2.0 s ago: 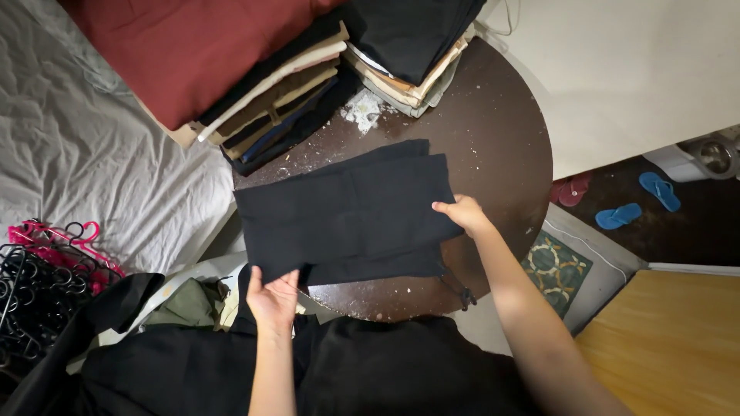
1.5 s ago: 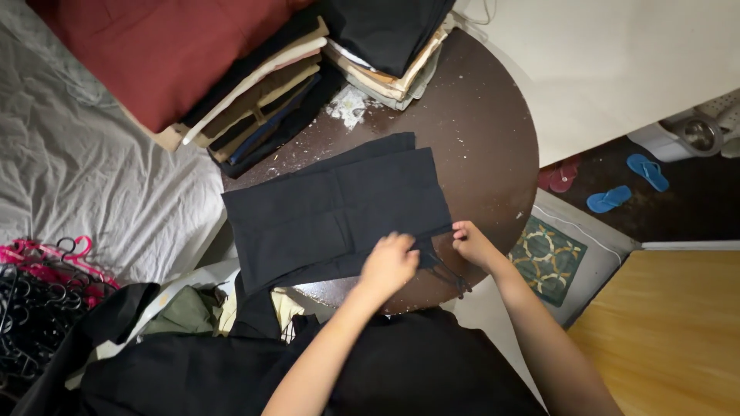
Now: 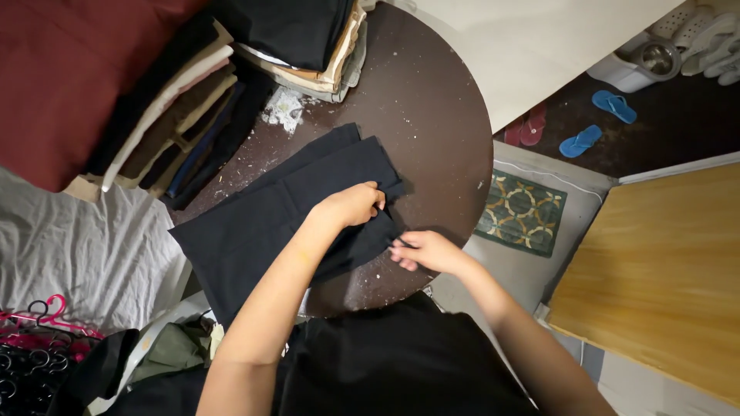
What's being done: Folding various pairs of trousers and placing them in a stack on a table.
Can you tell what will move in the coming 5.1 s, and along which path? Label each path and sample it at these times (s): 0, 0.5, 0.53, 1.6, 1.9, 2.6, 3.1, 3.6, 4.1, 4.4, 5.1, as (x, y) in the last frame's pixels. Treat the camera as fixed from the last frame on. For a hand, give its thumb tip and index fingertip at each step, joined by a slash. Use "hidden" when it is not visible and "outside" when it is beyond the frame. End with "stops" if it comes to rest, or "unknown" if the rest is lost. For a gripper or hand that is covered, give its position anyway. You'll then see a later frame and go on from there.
black drawstring trousers: (287, 222) (286, 222) (286, 222) (258, 240) (293, 232) (283, 245) (276, 258) (341, 218) (344, 216) (348, 216) (360, 206)
left hand: (372, 215)/(378, 208) (377, 226)/(382, 214) (377, 225)/(383, 212) (320, 213)/(343, 190) (371, 288)/(385, 285) (242, 297)/(229, 284) (239, 329)/(234, 315) (296, 286)/(290, 268) (286, 273)/(268, 275) (278, 266)/(266, 260) (374, 233)/(362, 213)
right hand: (398, 250)/(398, 253) (379, 240)/(376, 238) (384, 240)/(381, 237) (411, 165)/(385, 174) (383, 211)/(377, 186) (379, 243)/(369, 213) (352, 244)/(366, 219) (415, 198)/(417, 192) (376, 229)/(374, 199) (340, 223)/(341, 202) (394, 202)/(385, 181)

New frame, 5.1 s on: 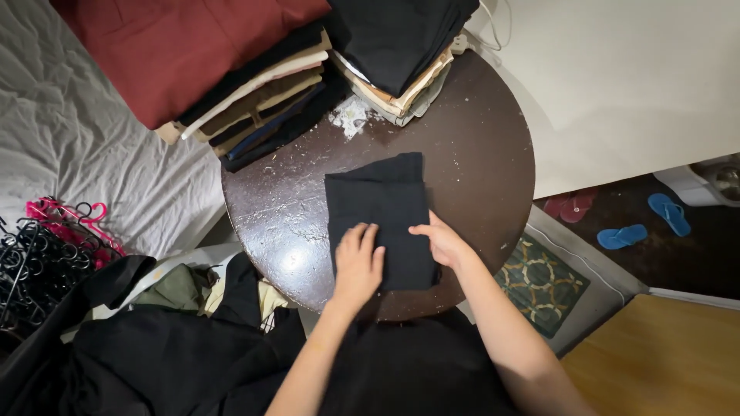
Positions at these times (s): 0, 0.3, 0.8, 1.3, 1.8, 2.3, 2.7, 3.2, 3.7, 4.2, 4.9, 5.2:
black drawstring trousers: (379, 222) (381, 219) (377, 228) (372, 265) (386, 270) (270, 184) (43, 11) (97, 29) (125, 28) (125, 28) hidden hidden
charcoal dress trousers: (55, 321) (55, 321) (55, 321) (55, 321) (55, 321) (55, 321) (55, 321) (55, 321) (55, 321) (55, 321) (64, 391) outside
left hand: (384, 252)/(379, 230) (387, 259)/(373, 229) (390, 290)/(393, 244) (323, 247)/(349, 252) (356, 259)/(356, 254) (150, 147)/(212, 129) outside (48, 77)/(46, 72) (259, 250)/(259, 238) (271, 395)/(273, 378) outside outside
right hand: (412, 229)/(409, 207) (419, 225)/(440, 204) (405, 234)/(399, 237) (401, 237)/(395, 224) (409, 253)/(425, 232) (358, 145)/(340, 137) outside outside (298, 239)/(292, 233) (280, 348)/(274, 345) (146, 346)/(157, 342) outside

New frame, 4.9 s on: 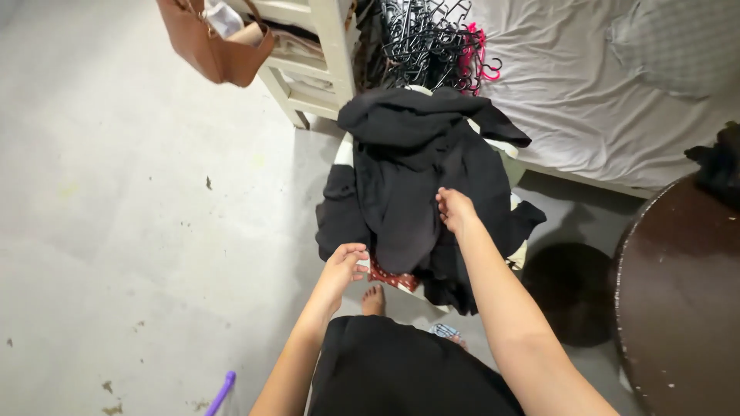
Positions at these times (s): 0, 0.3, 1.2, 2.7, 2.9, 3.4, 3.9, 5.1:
charcoal dress trousers: (410, 156) (394, 149) (394, 324) outside outside outside outside outside
left hand: (357, 254)/(365, 248) (344, 220)/(355, 215) (403, 351)/(383, 334) outside outside outside outside (455, 403)/(471, 377)
right hand: (439, 189)/(437, 193) (401, 211)/(401, 213) (424, 277)/(404, 268) outside outside (452, 403)/(454, 384) (518, 399)/(516, 384) outside

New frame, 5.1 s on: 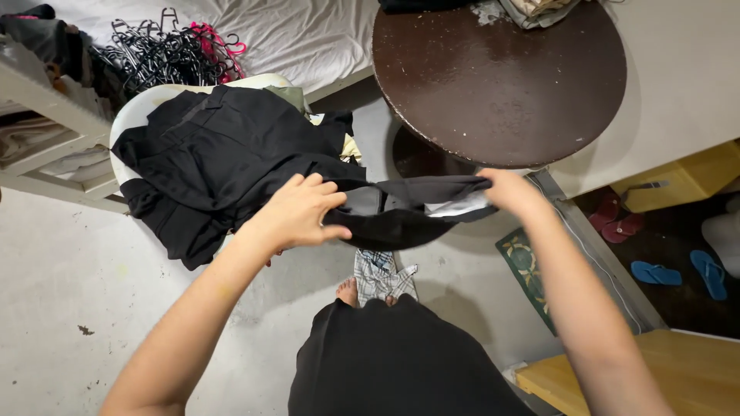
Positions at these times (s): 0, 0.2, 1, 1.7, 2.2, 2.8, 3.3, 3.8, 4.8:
charcoal dress trousers: (405, 214) (406, 202) (434, 190) (449, 203) (432, 269) (472, 118) (456, 126) (529, 126) (458, 110)
left hand: (341, 231)/(338, 208) (333, 190)/(326, 179) (353, 156)/(359, 148) (383, 149)/(410, 156) (395, 224)/(397, 226) (422, 81)/(423, 46) (435, 62)/(446, 57) (532, 71)/(508, 71) (369, 106)/(373, 108)
right hand: (486, 192)/(479, 176) (493, 188)/(485, 187) (550, 157)/(548, 152) (539, 237)/(512, 224) (479, 248)/(473, 236) (574, 116)/(559, 97) (555, 109)/(540, 102) (669, 97)/(670, 88) (495, 77)/(498, 56)

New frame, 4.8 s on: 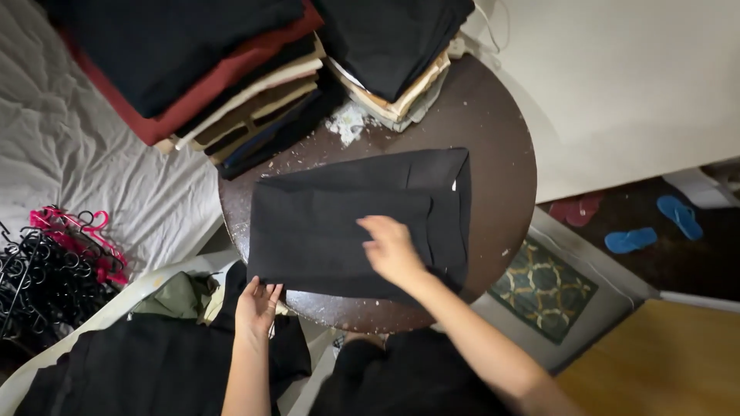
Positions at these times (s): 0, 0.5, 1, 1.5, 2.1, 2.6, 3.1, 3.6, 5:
charcoal dress trousers: (358, 225) (351, 231) (356, 228) (346, 230) (341, 213) (353, 207) (355, 209) stops
left hand: (256, 279)/(263, 275) (240, 273)/(262, 265) (254, 265)/(267, 257) (293, 268)/(309, 286) (394, 231)/(395, 213) (396, 261)/(415, 243) (300, 280)/(326, 258) (258, 285)/(272, 255) (308, 270)/(300, 263)
right hand: (370, 244)/(362, 222) (400, 250)/(411, 245) (438, 246)/(462, 237) (425, 276)/(449, 263) (419, 263)/(425, 237) (449, 238)/(451, 231) (457, 239)/(464, 225) (451, 237)/(451, 244) (449, 209)/(471, 203)

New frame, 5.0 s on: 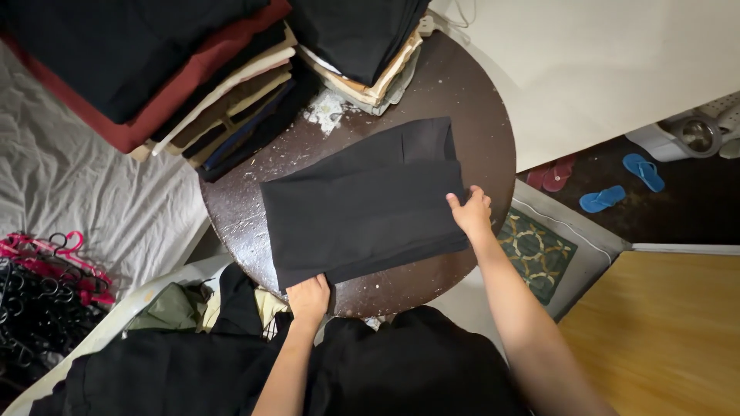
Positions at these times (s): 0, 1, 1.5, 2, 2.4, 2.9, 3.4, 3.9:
charcoal dress trousers: (364, 208) (325, 215) (338, 228) (337, 229) (333, 236) (336, 236) (325, 220) (354, 222)
left hand: (320, 271)/(311, 264) (364, 264)/(362, 246) (292, 272)/(269, 251) (285, 291)/(271, 269) (277, 308)/(274, 296) (258, 323)/(236, 306) (213, 279)/(198, 263) (243, 293)/(263, 255)
right hand: (454, 195)/(475, 187) (190, 210)/(179, 186) (413, 235)/(428, 222) (427, 244)/(428, 220) (427, 250)/(427, 214) (416, 247)/(434, 225) (401, 221)/(413, 209) (449, 221)/(455, 198)

